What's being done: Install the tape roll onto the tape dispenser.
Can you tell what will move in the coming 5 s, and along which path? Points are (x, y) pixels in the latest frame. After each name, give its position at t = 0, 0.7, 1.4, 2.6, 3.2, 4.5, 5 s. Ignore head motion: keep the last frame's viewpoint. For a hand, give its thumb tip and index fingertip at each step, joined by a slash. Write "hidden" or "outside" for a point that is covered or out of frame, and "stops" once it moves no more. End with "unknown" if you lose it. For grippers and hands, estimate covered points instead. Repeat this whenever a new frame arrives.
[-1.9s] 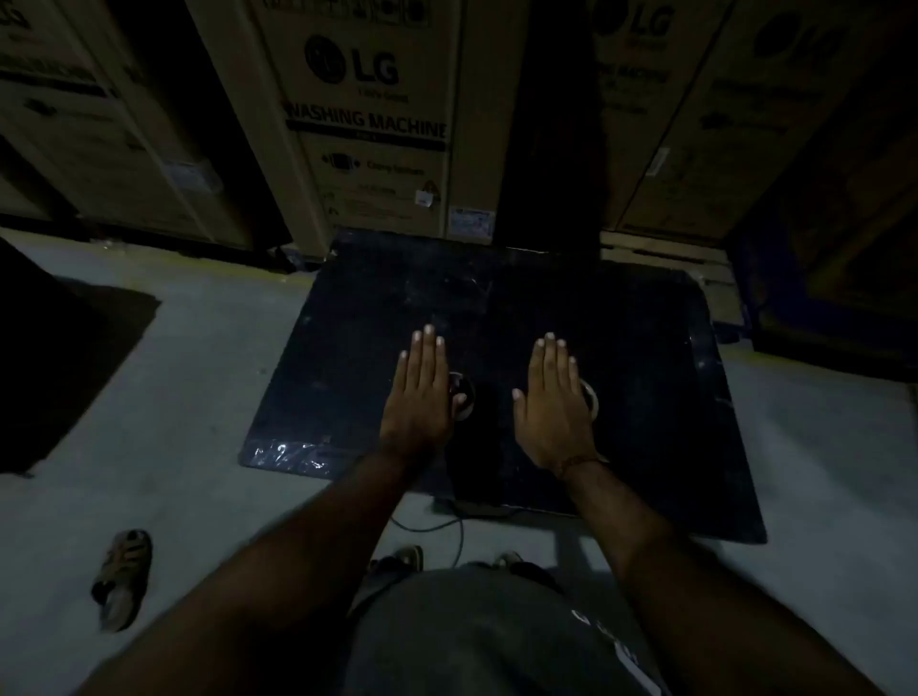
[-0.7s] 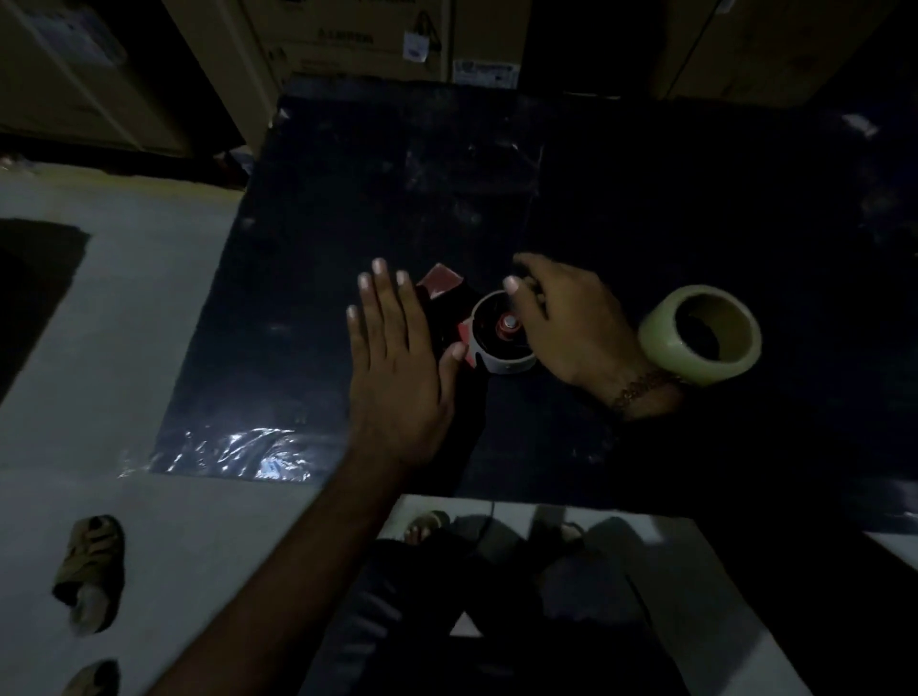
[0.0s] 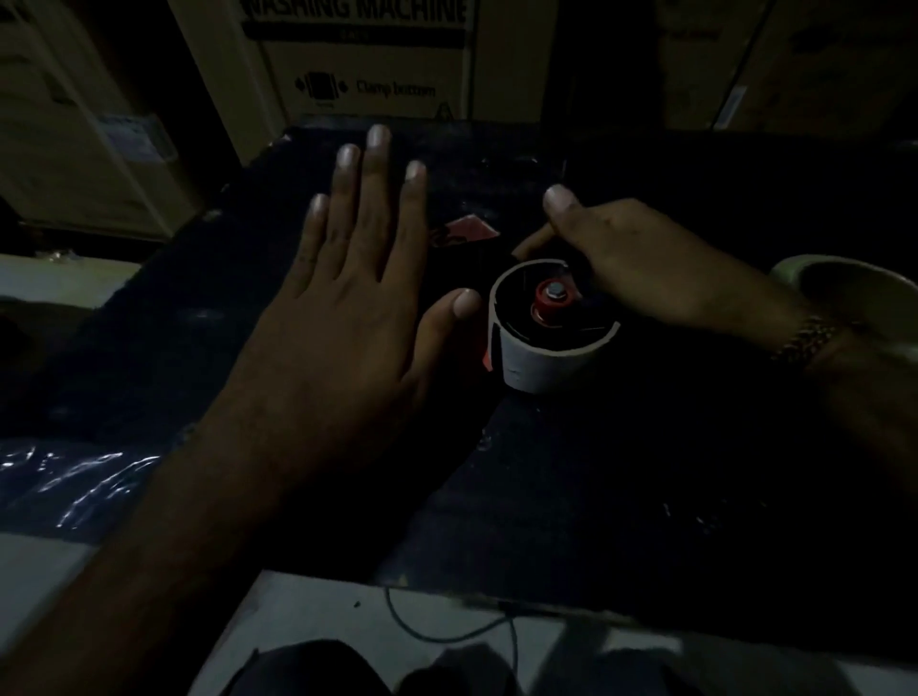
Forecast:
red and black tape dispenser: (470, 280) (470, 280) (446, 281) (411, 258) (400, 250) (383, 262) (383, 263)
empty white tape core: (552, 327) (543, 325) (547, 322) (506, 297) (497, 302) (486, 296) (487, 295)
left hand: (462, 286)/(407, 161) (438, 300)/(344, 180) (499, 315)/(483, 354) (473, 282)/(464, 246) (464, 287)/(451, 259) (445, 288)/(435, 263) (447, 289)/(443, 266)
right hand: (544, 184)/(516, 266) (539, 252)/(514, 290) (552, 292)/(528, 281) (527, 270)/(524, 254) (518, 260)/(511, 238) (508, 276)/(500, 252) (510, 276)/(508, 253)

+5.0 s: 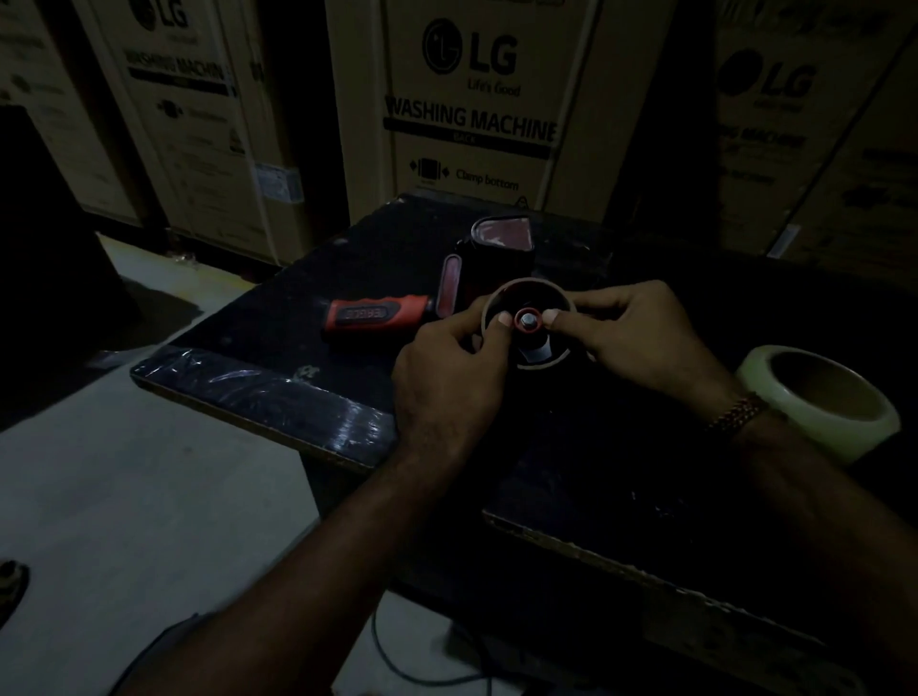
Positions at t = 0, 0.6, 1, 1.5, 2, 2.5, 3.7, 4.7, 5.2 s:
empty white tape core: (529, 324) (528, 321) (531, 323) (532, 315) (532, 319) (539, 319) (558, 317) (560, 312) (579, 302)
left hand: (504, 306)/(503, 295) (499, 313)/(499, 288) (502, 312)/(496, 289) (510, 305)/(510, 292) (517, 312)/(514, 295) (523, 310)/(515, 299) (539, 309)/(532, 299) (512, 293)/(524, 295) (517, 284)/(541, 324)
right hand: (548, 311)/(550, 298) (542, 345)/(542, 293) (540, 349)/(542, 296) (538, 340)/(531, 300) (537, 316)/(538, 292) (534, 313)/(542, 294) (535, 317)/(552, 317) (535, 320)/(557, 321) (552, 290)/(574, 311)

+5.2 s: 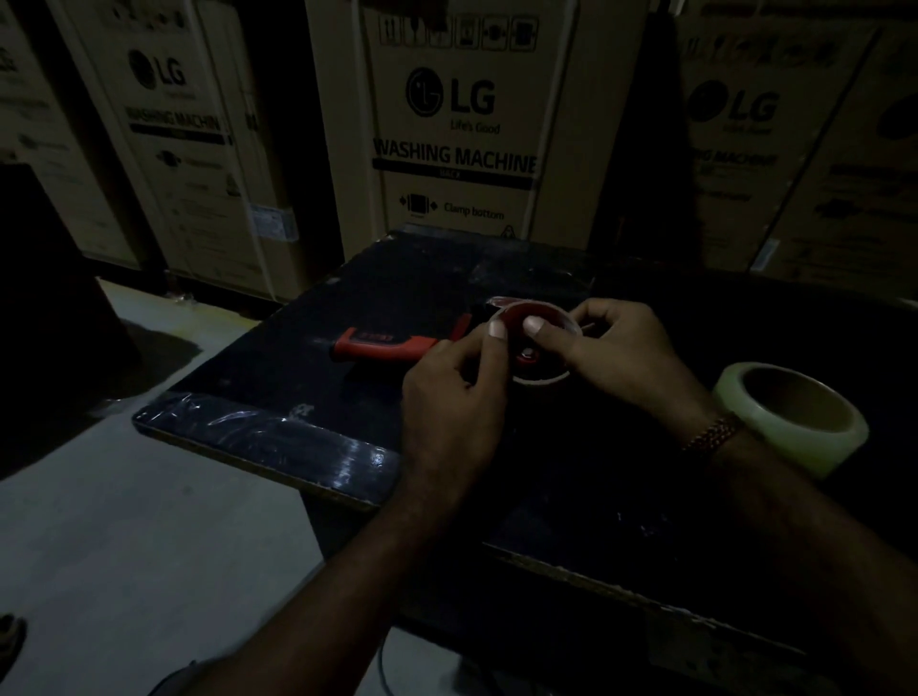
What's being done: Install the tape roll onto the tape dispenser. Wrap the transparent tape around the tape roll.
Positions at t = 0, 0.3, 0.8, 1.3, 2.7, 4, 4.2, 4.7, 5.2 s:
red and black tape dispenser: (453, 333) (474, 343) stops
empty white tape core: (536, 343) (562, 336) (601, 542) (601, 645) stops
roll of transparent yellowish tape: (792, 416) (792, 416) (792, 416) (781, 420) (649, 520) (666, 552) (660, 563) (658, 551) (627, 617)
left hand: (494, 319)/(521, 354) (455, 311)/(491, 373) (473, 385)/(510, 388) (532, 443)/(555, 429) (637, 618)/(647, 537) (615, 604)/(625, 549) (619, 611)/(626, 562) (610, 621)/(622, 564) (563, 526)/(621, 555)
right hand: (530, 321)/(552, 340) (585, 291)/(584, 334) (634, 399)/(646, 437) (737, 448)/(804, 405) (682, 535)/(659, 487) (708, 529)/(726, 488) (698, 531)/(723, 474) (705, 551)/(710, 546) (647, 649)/(631, 579)

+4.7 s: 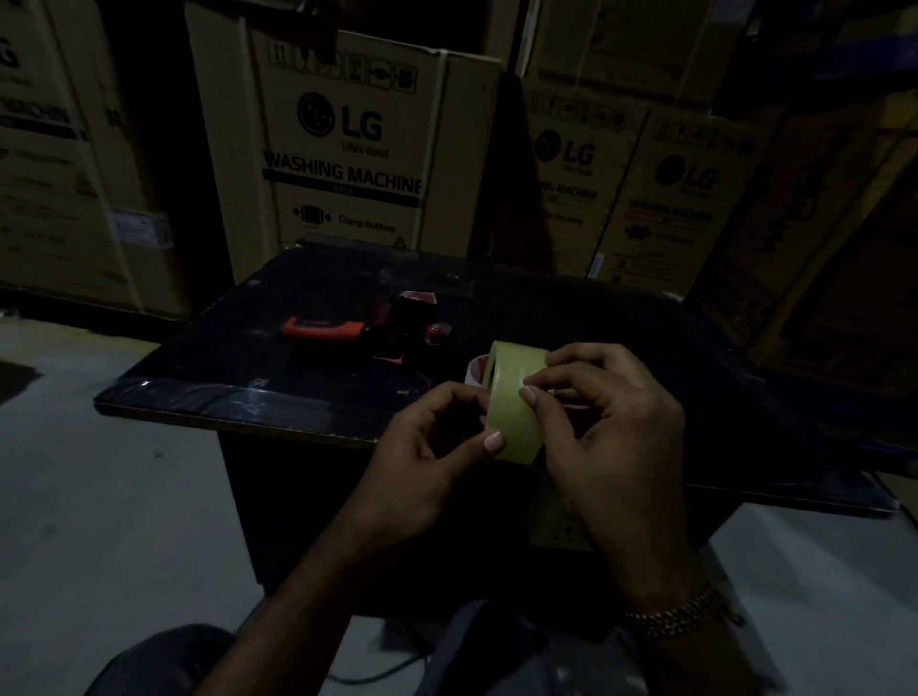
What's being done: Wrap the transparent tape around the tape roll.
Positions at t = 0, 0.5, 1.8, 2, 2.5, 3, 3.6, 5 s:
roll of transparent yellowish tape: (516, 400) (504, 429) (502, 439) (489, 429) (492, 429) (513, 445) (499, 457) (500, 454)
left hand: (497, 437)/(501, 412) (472, 388)/(500, 403) (460, 372)/(509, 392) (443, 365)/(505, 394) (423, 373)/(496, 408) (475, 421)/(492, 373) (468, 426)/(484, 419) (456, 417)/(485, 383)
right hand: (534, 388)/(535, 384) (511, 422)/(504, 405) (519, 423)/(493, 394) (511, 450)/(495, 375) (518, 429)/(516, 349) (527, 393)/(530, 368) (507, 432)/(513, 372) (502, 438)/(507, 375)

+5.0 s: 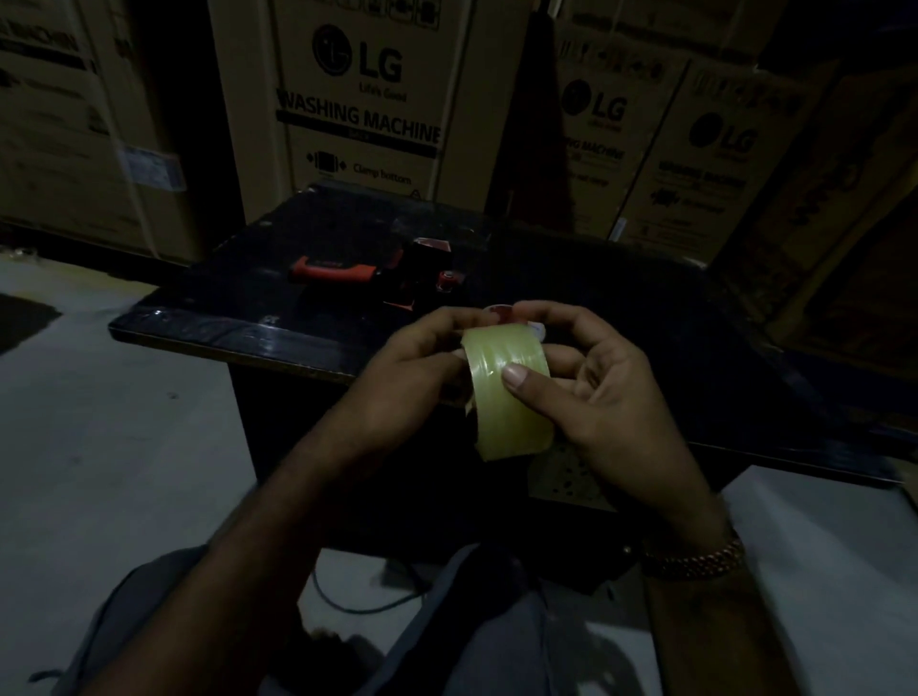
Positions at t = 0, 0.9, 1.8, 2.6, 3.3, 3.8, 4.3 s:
roll of transparent yellowish tape: (508, 392) (488, 383) (498, 402) (506, 417) (471, 411) (447, 420) (441, 417)
left hand: (466, 355)/(497, 323) (462, 357)/(483, 317) (468, 375)/(481, 343) (472, 422)/(493, 404) (393, 308)/(476, 356) (356, 311)/(454, 355) (358, 306)/(439, 351)
right hand: (512, 374)/(520, 314) (505, 389)/(523, 284) (534, 356)/(514, 319) (520, 354)/(502, 357) (515, 357)/(489, 350) (475, 385)/(469, 385) (472, 390)/(456, 366)

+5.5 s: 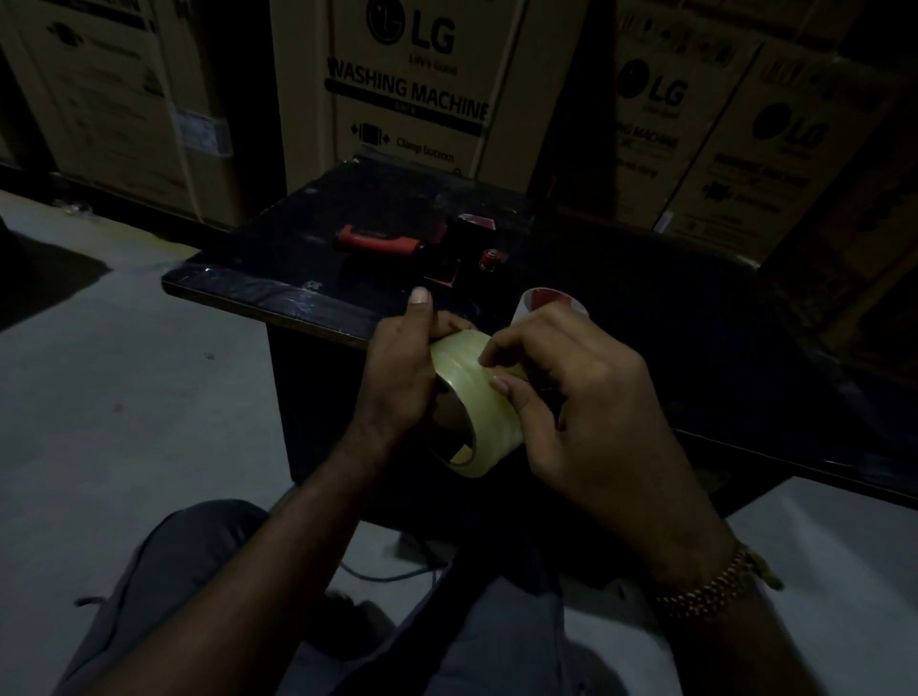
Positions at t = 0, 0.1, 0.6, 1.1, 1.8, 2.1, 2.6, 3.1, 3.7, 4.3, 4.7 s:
roll of transparent yellowish tape: (476, 402) (474, 403) (464, 403) (468, 429) (463, 405) (467, 396) (463, 384) (458, 366) (444, 341) (463, 311) (477, 240)
left hand: (418, 286)/(479, 343) (417, 289)/(476, 343) (427, 298)/(473, 359) (426, 324)/(474, 369) (435, 316)/(456, 377) (410, 316)/(446, 377) (409, 317)/(460, 363) (424, 300)/(469, 339) (393, 282)/(449, 311) (411, 264)/(450, 293) (432, 182)/(451, 235)
right hand: (499, 376)/(494, 362) (499, 373)/(490, 356) (498, 347)/(485, 345) (479, 371)/(465, 353) (521, 330)/(501, 329) (565, 311)/(541, 307) (548, 299)/(570, 284) (579, 319)/(575, 340) (551, 361)/(549, 326) (504, 328)/(518, 276) (511, 247)/(519, 221)

